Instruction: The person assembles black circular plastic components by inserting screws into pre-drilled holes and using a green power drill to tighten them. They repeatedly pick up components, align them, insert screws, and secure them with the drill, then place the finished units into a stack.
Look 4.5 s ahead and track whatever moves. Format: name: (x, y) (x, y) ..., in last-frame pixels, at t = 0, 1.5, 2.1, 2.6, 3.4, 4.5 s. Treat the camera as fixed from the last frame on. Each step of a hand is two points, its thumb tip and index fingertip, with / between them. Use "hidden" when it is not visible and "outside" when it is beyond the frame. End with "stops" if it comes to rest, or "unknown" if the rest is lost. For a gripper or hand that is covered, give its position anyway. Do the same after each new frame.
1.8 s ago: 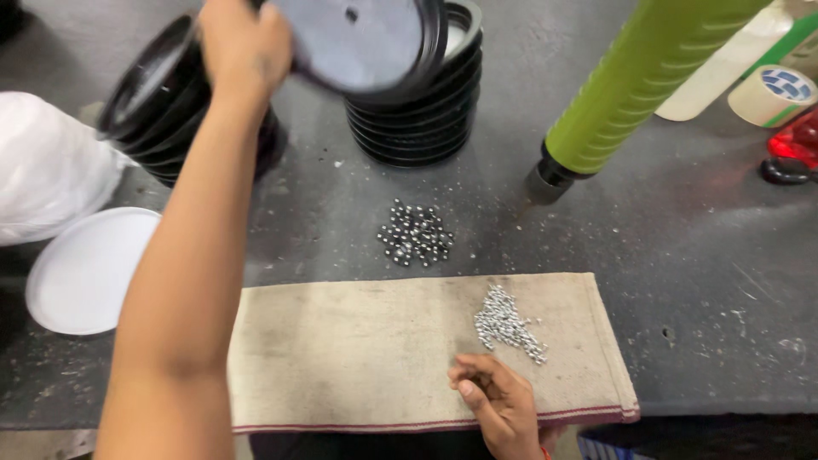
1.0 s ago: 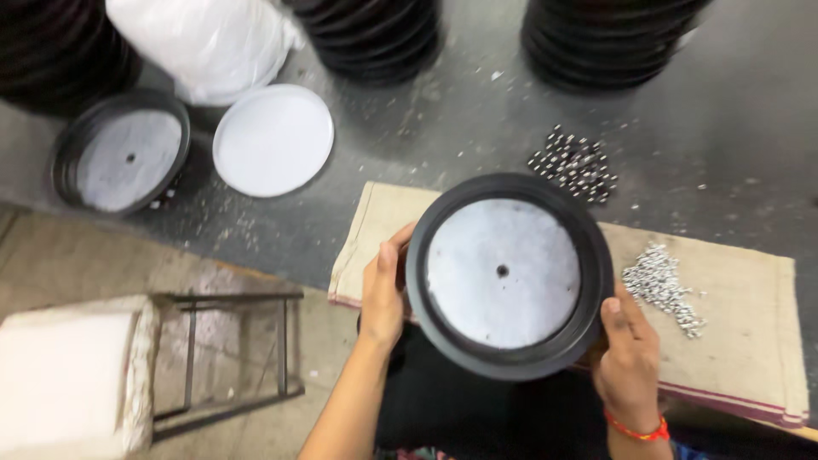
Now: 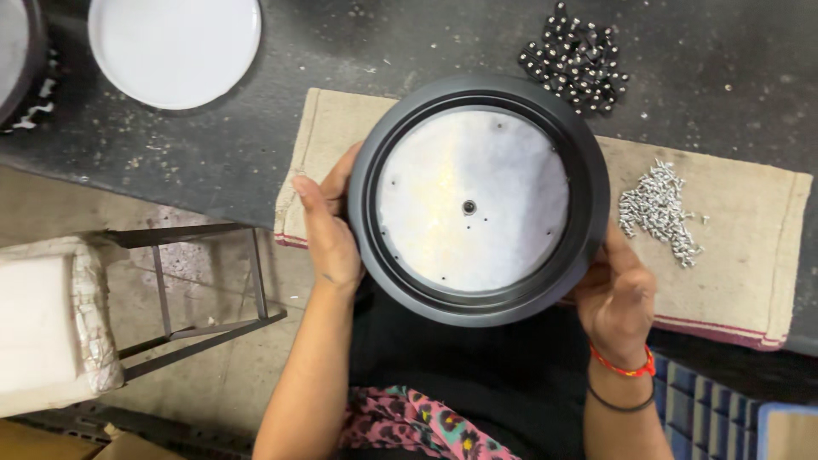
black round housing with metal plate: (477, 202) (449, 208) (454, 211) (502, 355) (460, 220) (460, 220)
left hand: (296, 182)/(367, 145) (272, 241)/(329, 186) (276, 236)/(331, 178) (380, 307)/(408, 243) (401, 291)/(348, 199) (412, 204)/(383, 156)
right hand: (646, 282)/(592, 212) (594, 274)/(562, 212) (599, 276)/(563, 209) (686, 402)/(676, 288) (619, 140)/(624, 124) (592, 94)/(600, 80)

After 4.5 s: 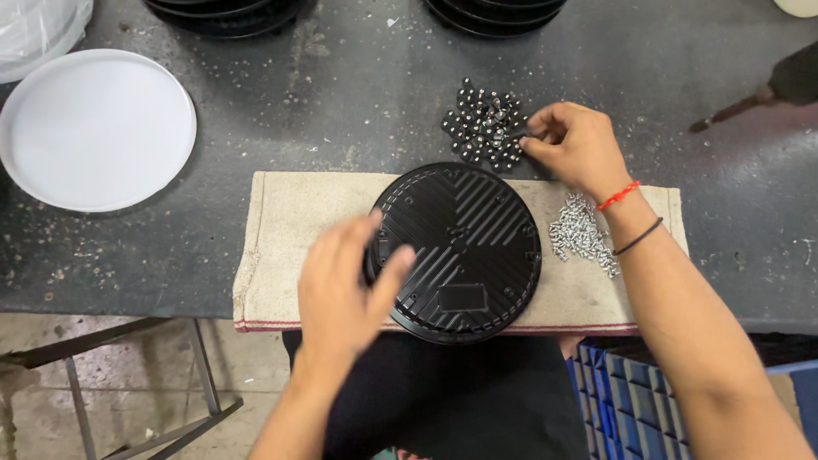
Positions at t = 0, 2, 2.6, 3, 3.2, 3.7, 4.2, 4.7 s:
black round housing with metal plate: (454, 252) (448, 245) (447, 242) (445, 244) (444, 244) stops
green electric screwdriver: (786, 82) (659, 158) (593, 171) (589, 174) (588, 173) (582, 168) stops
small black clamp with screws: (518, 133) (464, 225) (461, 222) (461, 224) (461, 224) (458, 223) (450, 223) (450, 223)
left hand: (412, 257)/(378, 218) (453, 234)/(458, 222) (447, 234)/(454, 220) (447, 234)/(454, 222) (445, 234)/(453, 222) (446, 235)/(451, 223) (422, 222)/(437, 201) (416, 218)/(433, 200)
right hand: (531, 141)/(534, 129) (641, 146)/(666, 114) (571, 155)/(595, 129) (576, 152)/(598, 128) (577, 149)/(599, 125) (569, 140)/(592, 116) (584, 129)/(605, 102) (577, 126)/(598, 101)

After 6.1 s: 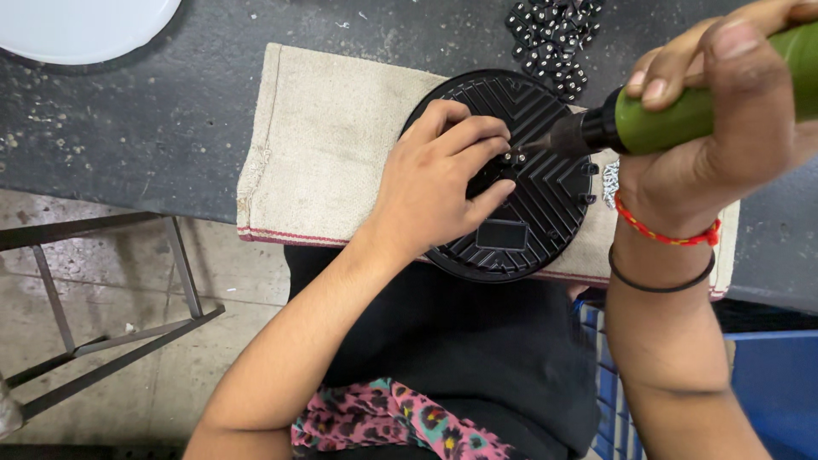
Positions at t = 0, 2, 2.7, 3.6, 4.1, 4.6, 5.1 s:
black round housing with metal plate: (496, 176) (512, 173) (537, 196) (537, 196) (537, 196) (522, 191) (630, 299)
white round diffuser cover: (79, 20) (79, 20) (514, 190) (646, 356) (673, 352) (670, 298) (672, 341)
green electric screwdriver: (684, 110) hidden hidden outside stops
left hand: (507, 186)/(503, 146) (418, 98)/(402, 58) (365, 323)/(380, 302) (592, 426)/(622, 422) (581, 385)/(584, 367) (431, 206)/(422, 160) (647, 437)/(665, 323)

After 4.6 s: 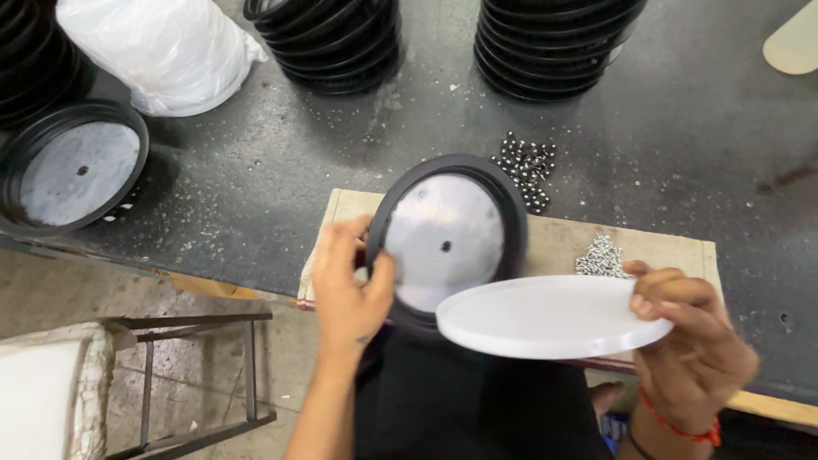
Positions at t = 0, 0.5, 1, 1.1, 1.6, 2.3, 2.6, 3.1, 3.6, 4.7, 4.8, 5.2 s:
black round housing with metal plate: (446, 243) (528, 320) (523, 308) (523, 308) (503, 331) (475, 289) (488, 306) (494, 338) (500, 343) (508, 312) (499, 314) (492, 314)
white round diffuser cover: (553, 316) (563, 355) (572, 320) (577, 315) hidden hidden hidden hidden hidden hidden hidden hidden
small black clamp with screws: hidden hidden hidden hidden (467, 291) (463, 294) (462, 295) (459, 297) (465, 302) (476, 276) (476, 277) hidden
left hand: (387, 255)/(378, 223) (512, 411)/(512, 312) (510, 391)/(509, 295) (505, 380)/(511, 294) (508, 379)/(499, 307) (458, 313)/(447, 247) (477, 334)/(454, 268) (487, 374)/(483, 317) (506, 383)/(494, 328) (513, 358)/(500, 300) (515, 359)/(501, 302) (521, 357)/(501, 297)
right hand: (633, 330)/(658, 309) (548, 326)/(610, 290) (524, 326)/(594, 302) (523, 323)/(599, 295) (533, 340)/(564, 295) (505, 323)/(511, 258) (494, 309)/(489, 279) (537, 327)/(512, 285) (537, 333)/(520, 289) (633, 328)/(621, 308) (591, 366)/(578, 331) (566, 370)/(532, 332)

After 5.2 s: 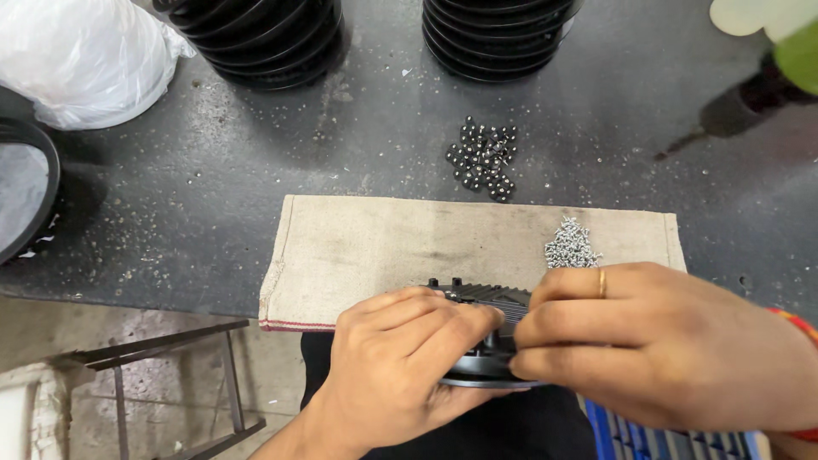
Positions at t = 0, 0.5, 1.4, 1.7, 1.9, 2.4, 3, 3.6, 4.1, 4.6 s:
black round housing with metal plate: (479, 335) (478, 336) (484, 335) (475, 323) (475, 317) (480, 319) (480, 324) (477, 325) (431, 300) (486, 283)
white round diffuser cover: hidden hidden hidden hidden hidden hidden hidden hidden (443, 317) (483, 306)
green electric screwdriver: (767, 87) (767, 87) (730, 13) (751, 205) (747, 335) (712, 339) (707, 345) (734, 320) (766, 15) (766, 15)
small silver screw: hidden hidden (507, 361) (502, 341) (502, 333) (511, 334) (513, 340) (505, 332) (313, 325) hidden
left hand: (514, 378)/(488, 317) (515, 380)/(488, 316) (501, 381)/(474, 310) (500, 361)/(466, 295) (500, 352)/(466, 289) (509, 354)/(474, 291) (508, 360)/(476, 294) (503, 359)/(469, 289) (348, 343)/(331, 277) (420, 310)/(404, 258)
right hand: (563, 391)/(524, 356) (549, 376)/(534, 365) (762, 28)/(760, 21) outside outside (810, 387)/outside outside (806, 339)/(812, 271) (610, 295)/(636, 186) (539, 320)/(606, 238)

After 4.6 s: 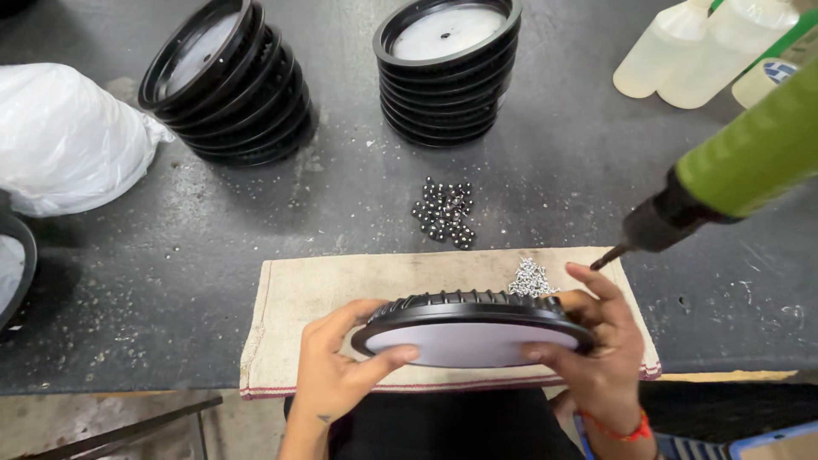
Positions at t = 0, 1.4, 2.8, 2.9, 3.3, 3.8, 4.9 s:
black round housing with metal plate: (470, 322) (453, 354) (447, 354) (448, 354) (447, 349) (452, 357) (461, 349)
green electric screwdriver: (735, 166) (735, 166) (735, 166) (735, 166) (735, 166) (735, 166) (699, 319)
small silver screw: hidden (562, 299) hidden hidden hidden hidden (487, 361)
left hand: (412, 355)/(392, 307) (455, 399)/(431, 340) (469, 382)/(444, 327) (471, 380)/(444, 326) (471, 378)/(445, 321) (472, 392)/(448, 330) (481, 386)/(450, 323)
right hand: (524, 353)/(569, 271) (566, 306)/(567, 293) (509, 387)/(485, 368) (507, 386)/(486, 365) (506, 378)/(485, 355) (524, 383)/(496, 373) (776, 316)/(746, 299)

